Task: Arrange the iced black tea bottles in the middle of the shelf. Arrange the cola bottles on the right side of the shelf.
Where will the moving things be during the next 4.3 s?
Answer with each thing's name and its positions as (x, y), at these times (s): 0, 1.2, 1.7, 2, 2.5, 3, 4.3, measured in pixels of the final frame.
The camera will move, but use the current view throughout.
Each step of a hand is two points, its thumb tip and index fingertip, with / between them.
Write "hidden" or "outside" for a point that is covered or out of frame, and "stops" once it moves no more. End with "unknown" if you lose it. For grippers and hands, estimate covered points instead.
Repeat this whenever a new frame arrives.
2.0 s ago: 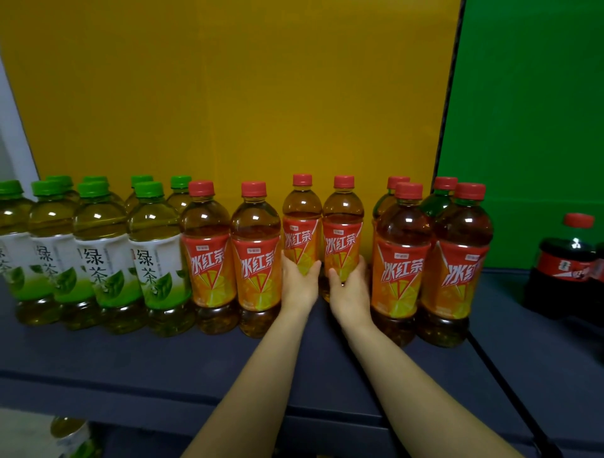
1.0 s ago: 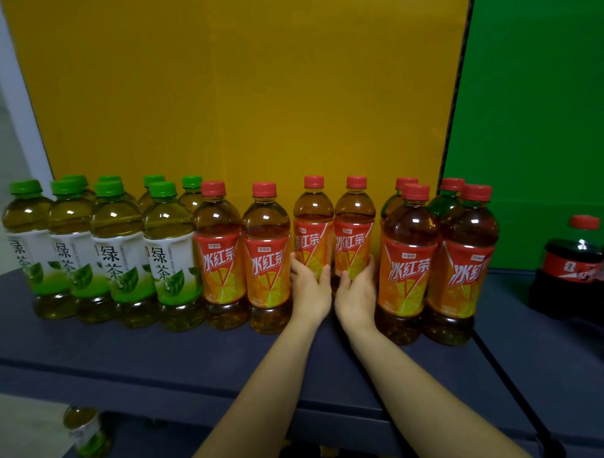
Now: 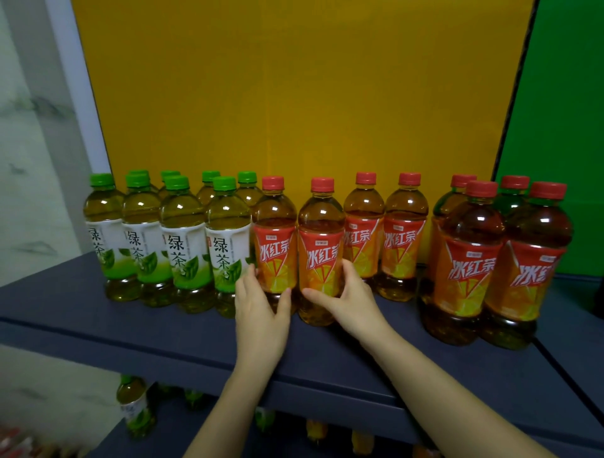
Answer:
iced black tea bottle: (276, 246) (354, 253) stops
iced black tea bottle: (321, 251) (405, 256) stops
left hand: (287, 285)/(254, 258) (365, 295)/(341, 266) (367, 295)/(340, 268) (353, 288)/(334, 256) (589, 361)/(582, 361) outside outside/(563, 262)
right hand: (300, 290)/(323, 256) (379, 289)/(420, 258) (387, 295)/(435, 259) (413, 323)/(418, 283) outside outside outside

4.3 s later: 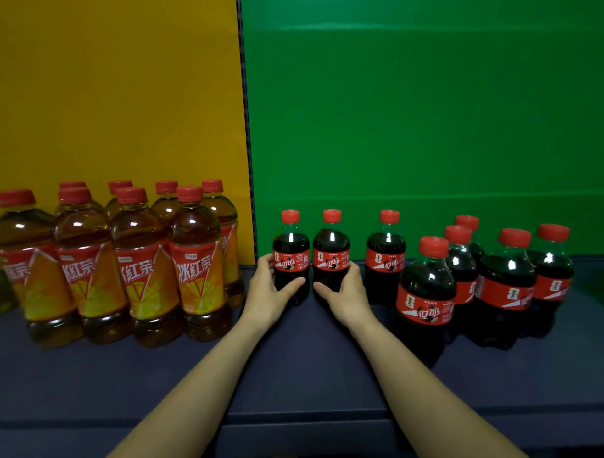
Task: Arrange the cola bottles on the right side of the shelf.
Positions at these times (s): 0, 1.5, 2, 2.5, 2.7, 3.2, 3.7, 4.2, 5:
small cola bottle: (291, 257) (292, 235) stops
small cola bottle: (426, 300) (423, 301) (345, 292) (314, 288) (300, 289) (285, 279) (288, 277) stops
small cola bottle: (459, 279) (459, 279) (434, 282) (413, 281) (401, 284) (341, 280) (333, 278) stops
small cola bottle: (471, 246) (471, 246) (471, 246) (471, 246) (471, 246) (471, 246) (471, 246) (471, 246) (456, 262)
left hand: (303, 280)/(280, 253) (450, 339)/(412, 288) (360, 326)/(341, 281) (326, 322)/(306, 276) (312, 323)/(293, 279) (296, 313)/(277, 273) (300, 311)/(279, 274) (306, 295)/(306, 294) (400, 288)/(361, 265)
right hand: (314, 283)/(340, 261) (473, 318)/(475, 287) (428, 315)/(452, 285) (393, 308)/(425, 278) (379, 311)/(409, 274) (324, 311)/(349, 270) (312, 307)/(343, 269) (422, 305)/(436, 278) (441, 286)/(468, 257)

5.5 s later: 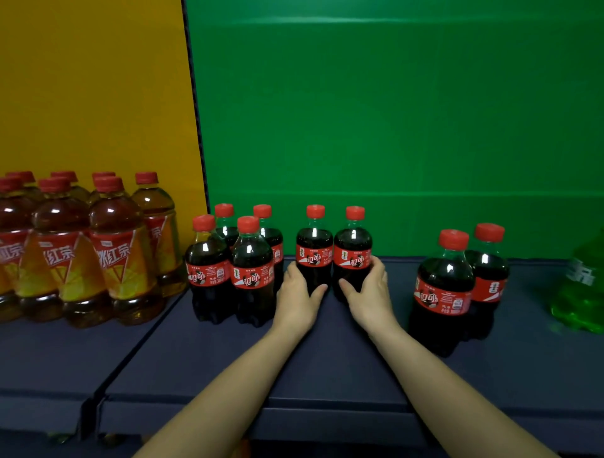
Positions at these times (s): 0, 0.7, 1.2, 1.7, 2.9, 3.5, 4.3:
small cola bottle: (314, 250) (310, 251) (307, 252) (305, 233) stops
small cola bottle: (443, 293) (443, 293) (443, 293) (443, 293) (312, 274) (308, 271) (306, 271)
small cola bottle: (484, 280) (484, 280) (484, 280) (484, 280) (376, 277) (351, 273) (349, 271)
left hand: (324, 282)/(301, 262) (316, 286)/(285, 256) (315, 293)/(287, 260) (426, 333)/(401, 284) (328, 309)/(296, 272) (321, 301)/(282, 265) (308, 302)/(282, 268)
right hand: (341, 279)/(367, 254) (336, 280)/(362, 254) (331, 281)/(362, 254) (454, 362)/(436, 351) (360, 316)/(383, 276) (337, 304)/(363, 273) (343, 303)/(360, 273)

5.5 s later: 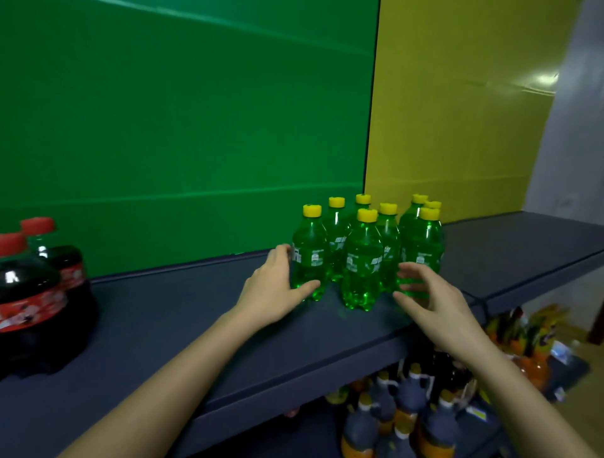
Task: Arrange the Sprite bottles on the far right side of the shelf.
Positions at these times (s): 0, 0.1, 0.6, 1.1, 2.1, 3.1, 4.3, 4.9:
green Sprite bottle: (309, 253) (311, 253) (290, 261) (230, 268) (217, 260) (224, 235) stops
green Sprite bottle: (362, 260) (362, 260) (347, 260) (286, 262) (256, 253) (258, 234) stops
green Sprite bottle: (388, 246) (388, 246) (388, 246) (388, 246) (388, 246) (388, 246) (381, 248) (333, 253)
green Sprite bottle: (422, 255) (422, 255) (422, 255) (422, 255) (422, 255) (422, 255) (419, 256) (397, 259)
left hand: (321, 279)/(293, 246) (331, 272)/(292, 241) (309, 281)/(280, 255) (258, 286)/(223, 261) (237, 282)/(212, 259) (232, 260)/(199, 235) (398, 263)/(361, 236) (354, 271)/(319, 251)
right hand: (391, 293)/(392, 265) (384, 290)/(389, 254) (350, 285)/(363, 248) (281, 282)/(296, 241) (251, 275)/(266, 243) (268, 261)/(279, 233) (425, 291)/(424, 261) (386, 286)/(403, 258)

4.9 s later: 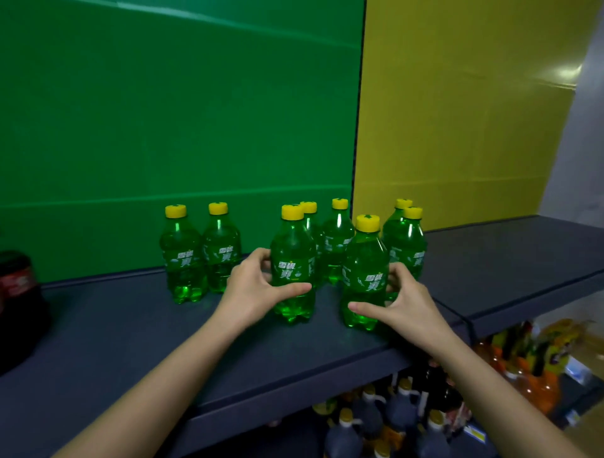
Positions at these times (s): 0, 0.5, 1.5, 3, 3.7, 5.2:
green Sprite bottle: (312, 236) (312, 236) (312, 236) (293, 241) (280, 238) (338, 216)
green Sprite bottle: (338, 240) (338, 240) (338, 240) (317, 241) (298, 238) (341, 217)
green Sprite bottle: (293, 264) (173, 280) (180, 273) (190, 271) stops
green Sprite bottle: (364, 273) (262, 252) (227, 266) (232, 265) stops
green Sprite bottle: (397, 225) (397, 225) (397, 225) (397, 225) (397, 225) (396, 240)
green Sprite bottle: (409, 247) (409, 247) (409, 247) (409, 247) (409, 247) (464, 234)
left hand: (311, 286)/(279, 261) (192, 303)/(165, 280) (207, 294)/(168, 268) (296, 263)/(264, 246) (277, 264)/(240, 246) (411, 259)/(379, 234)
right hand: (347, 304)/(373, 271) (244, 283)/(277, 252) (210, 297)/(241, 261) (309, 266)/(324, 237) (288, 263)/(306, 239) (446, 260)/(462, 233)

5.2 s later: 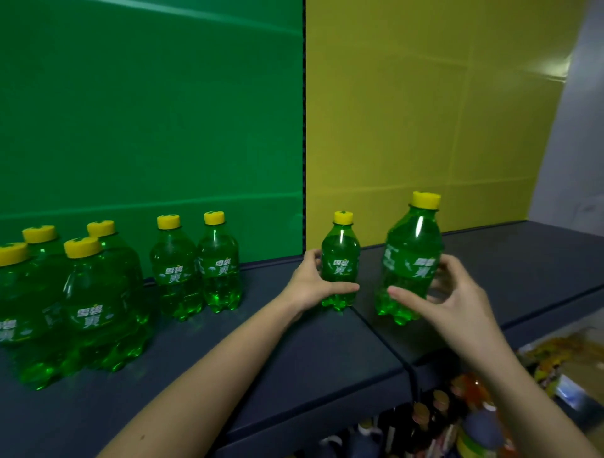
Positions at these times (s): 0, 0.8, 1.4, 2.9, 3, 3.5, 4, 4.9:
green Sprite bottle: (340, 262) (239, 278) (183, 296) (173, 290) stops
green Sprite bottle: (412, 259) (317, 269) (239, 287) (222, 281) stops
left hand: (356, 286)/(326, 252) (267, 300)/(226, 273) (209, 315)/(154, 280) (184, 314)/(147, 316) (184, 315)/(146, 315) (166, 318)/(145, 304) (62, 352)/(15, 336) (61, 360)/(47, 291)
right hand: (387, 293)/(411, 256) (301, 308)/(320, 266) (223, 328)/(247, 280) (220, 316)/(243, 282) (219, 315)/(243, 282) (239, 301)/(250, 287) (240, 315)/(251, 285) (193, 313)/(231, 264)

